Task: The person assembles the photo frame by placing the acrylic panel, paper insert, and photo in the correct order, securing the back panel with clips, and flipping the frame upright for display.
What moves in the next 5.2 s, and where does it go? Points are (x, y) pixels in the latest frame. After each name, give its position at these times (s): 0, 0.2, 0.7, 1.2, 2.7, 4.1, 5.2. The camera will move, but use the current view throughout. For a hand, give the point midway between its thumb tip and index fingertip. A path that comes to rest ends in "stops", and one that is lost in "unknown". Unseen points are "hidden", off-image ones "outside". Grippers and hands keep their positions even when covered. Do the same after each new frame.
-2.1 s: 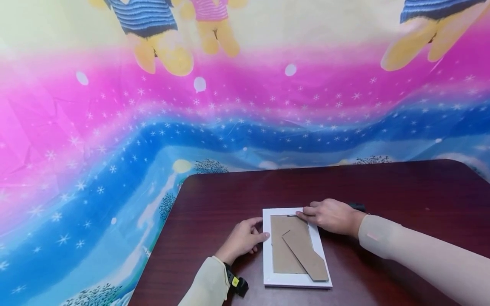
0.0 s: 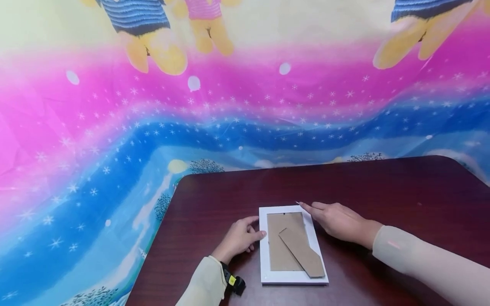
flathead screwdriver with dark green handle: (334, 224) (339, 232) (347, 263) (339, 275) (329, 279) (325, 279) (342, 274)
right hand: (310, 212) (312, 217) (314, 223) (315, 230) (310, 234) (311, 238) (320, 233)

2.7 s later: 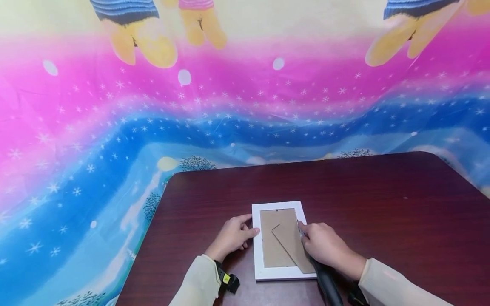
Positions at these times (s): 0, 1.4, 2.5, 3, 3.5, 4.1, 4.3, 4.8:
flathead screwdriver with dark green handle: (322, 273) (318, 274) (335, 268) (334, 270) stops
right hand: (303, 230) (304, 233) (313, 229) (309, 230) (308, 235) stops

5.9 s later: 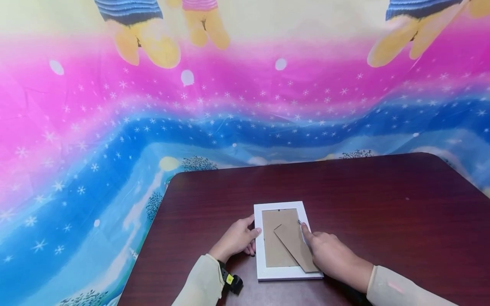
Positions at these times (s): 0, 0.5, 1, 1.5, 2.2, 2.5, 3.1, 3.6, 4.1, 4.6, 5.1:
flathead screwdriver with dark green handle: (331, 268) (331, 267) (330, 267) (331, 268) (346, 259) (345, 257) (352, 253) (350, 255) (336, 264) (351, 257) (347, 255)
right hand: (313, 238) (313, 238) (312, 238) (314, 237) (317, 231) (313, 234) (307, 257) (306, 265) (301, 257) (306, 264) (304, 266)

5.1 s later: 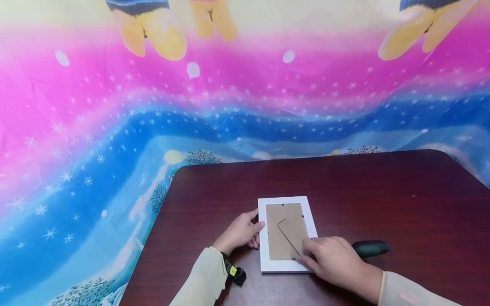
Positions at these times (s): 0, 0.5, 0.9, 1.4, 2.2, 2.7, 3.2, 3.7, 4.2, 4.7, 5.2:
flathead screwdriver with dark green handle: (352, 251) (352, 252) (352, 251) (352, 251) (352, 251) (352, 252) (351, 250) (351, 250) (351, 251) (344, 261) (353, 250)
right hand: (308, 260) (307, 259) (308, 258) (307, 258) (306, 259) (307, 257) (307, 258) (305, 257) (305, 257) (309, 247) (308, 259)

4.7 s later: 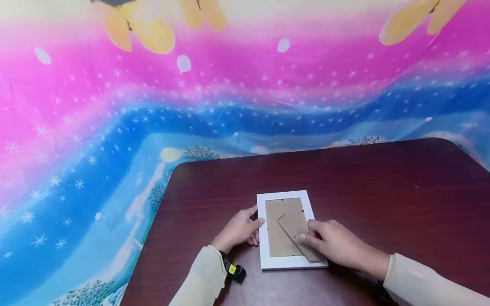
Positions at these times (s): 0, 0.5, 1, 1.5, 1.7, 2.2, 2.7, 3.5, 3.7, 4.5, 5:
flathead screwdriver with dark green handle: (345, 257) (354, 245) (352, 244) (351, 243) (352, 245) (352, 244) (353, 245) (356, 240) (351, 235) (341, 229) (334, 227)
right hand: (309, 243) (308, 255) (306, 253) (306, 253) (306, 253) (307, 254) (306, 253) (307, 238) (304, 233) (296, 229) (291, 228)

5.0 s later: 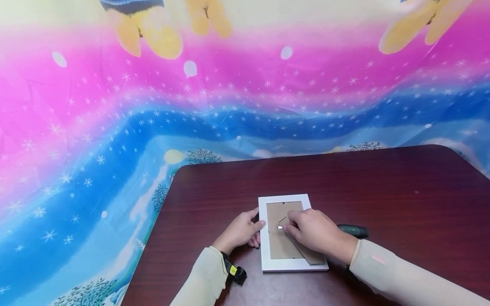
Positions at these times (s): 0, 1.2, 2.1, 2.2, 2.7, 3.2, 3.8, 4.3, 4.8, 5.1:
flathead screwdriver with dark green handle: (335, 229) (321, 226) (322, 227) (321, 227) (322, 229) (323, 229) (322, 232) (321, 232) (323, 233) (330, 232)
right hand: (292, 230) (280, 230) (280, 231) (281, 230) (281, 231) (281, 231) (282, 229) (282, 228) (290, 228) (302, 226)

